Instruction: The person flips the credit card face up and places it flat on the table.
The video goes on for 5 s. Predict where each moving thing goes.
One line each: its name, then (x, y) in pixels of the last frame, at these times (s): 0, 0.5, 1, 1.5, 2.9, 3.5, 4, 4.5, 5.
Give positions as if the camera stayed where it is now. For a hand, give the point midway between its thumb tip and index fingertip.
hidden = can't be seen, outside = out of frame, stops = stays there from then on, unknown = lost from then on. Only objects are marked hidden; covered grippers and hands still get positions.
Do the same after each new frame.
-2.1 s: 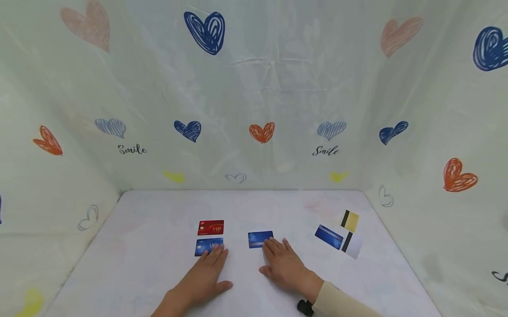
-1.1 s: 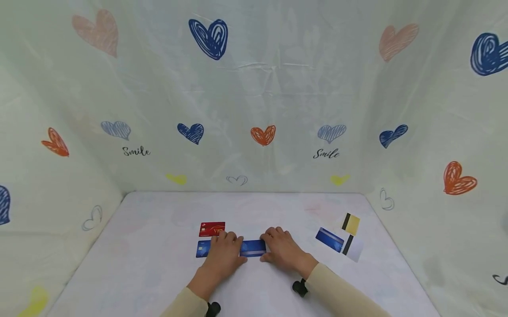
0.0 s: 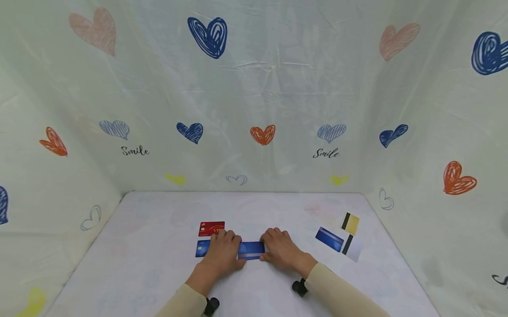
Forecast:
left hand: (240, 255) (240, 254) (245, 248) (254, 248) (243, 246) (243, 249) (245, 251) (247, 251) (249, 262)

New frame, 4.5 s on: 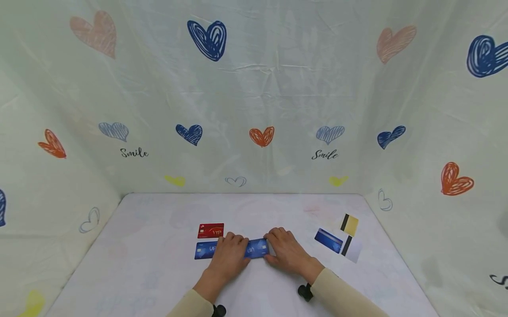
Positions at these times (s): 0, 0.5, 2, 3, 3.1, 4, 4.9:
blue VIP card: (256, 248) (254, 249) (241, 230) stops
blue VIP card: (329, 240) (329, 240) (329, 240) (329, 240) (329, 240) (309, 239) (263, 254)
left hand: (246, 253) (248, 264) (242, 255) (242, 255) (243, 256) (251, 263) (260, 278)
right hand: (262, 250) (263, 253) (246, 244) (293, 251) (302, 251) (300, 256) (255, 277)

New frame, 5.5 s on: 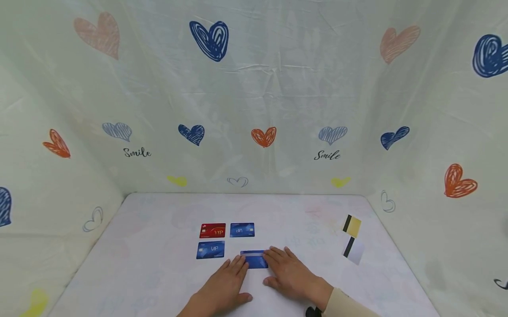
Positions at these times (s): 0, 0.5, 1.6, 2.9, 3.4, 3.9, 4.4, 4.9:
left hand: (249, 286) (243, 267) (241, 267) (250, 256) (248, 258) (245, 262) (243, 262) (239, 262)
right hand: (260, 273) (259, 262) (258, 263) (251, 259) (253, 259) (256, 260) stops

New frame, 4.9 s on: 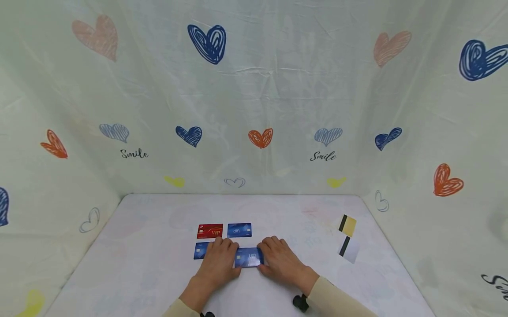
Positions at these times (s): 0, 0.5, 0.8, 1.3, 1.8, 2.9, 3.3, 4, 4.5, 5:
blue VIP card: (248, 257) (247, 258) (248, 258) (243, 255) (239, 249) stops
white card with black stripe: (348, 249) (348, 249) (348, 249) (348, 249) (348, 249) (348, 249) (349, 249) (290, 248) (278, 246) (281, 251)
left hand: (237, 262) (236, 264) (241, 272) (244, 278) (240, 275) (241, 276) (241, 275) (242, 276) (261, 280) (278, 286)
right hand: (256, 260) (255, 261) (255, 270) (251, 271) (245, 267) (308, 247) (339, 253) (281, 258) (273, 247) (281, 257)

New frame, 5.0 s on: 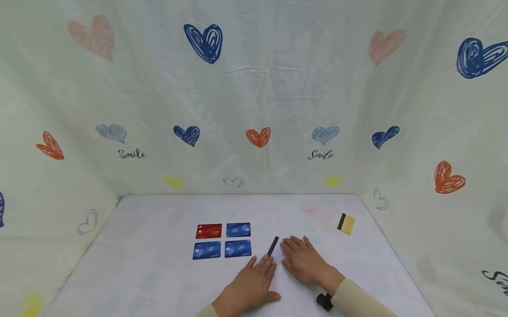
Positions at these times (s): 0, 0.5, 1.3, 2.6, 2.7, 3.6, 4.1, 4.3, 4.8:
white card with black stripe: (279, 250) (266, 264) (252, 269) (256, 264) (257, 264) (255, 260) (251, 257) (253, 257) (262, 259)
left hand: (277, 284) (257, 290) (241, 279) (249, 267) (250, 266) (253, 264) (247, 263) (246, 264) (253, 263)
right hand: (280, 255) (273, 277) (257, 271) (258, 268) (258, 268) (253, 263) (259, 260) (260, 258) (266, 260)

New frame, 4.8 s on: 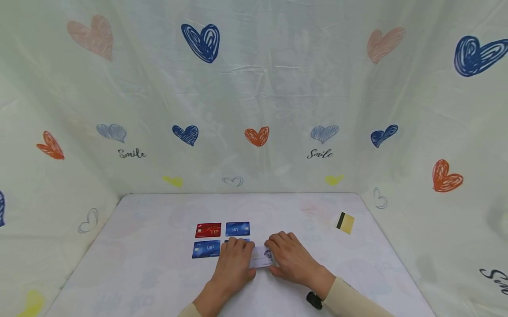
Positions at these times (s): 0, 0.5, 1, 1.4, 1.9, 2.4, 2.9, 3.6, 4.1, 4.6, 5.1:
white card with black stripe: (260, 257) (272, 254) (272, 254) (272, 255) (269, 243) (267, 230) stops
gold card with black stripe: (345, 223) (345, 223) (345, 223) (345, 223) (345, 223) (345, 223) (345, 223) (345, 223) (346, 222) (336, 227) (316, 234)
left hand: (252, 261) (257, 259) (259, 258) (269, 275) (272, 268) (269, 253) unknown
right hand: (265, 258) (279, 257) (280, 255) (280, 269) (277, 258) (273, 244) (272, 241) (309, 231) (337, 231) (329, 239) (310, 247)

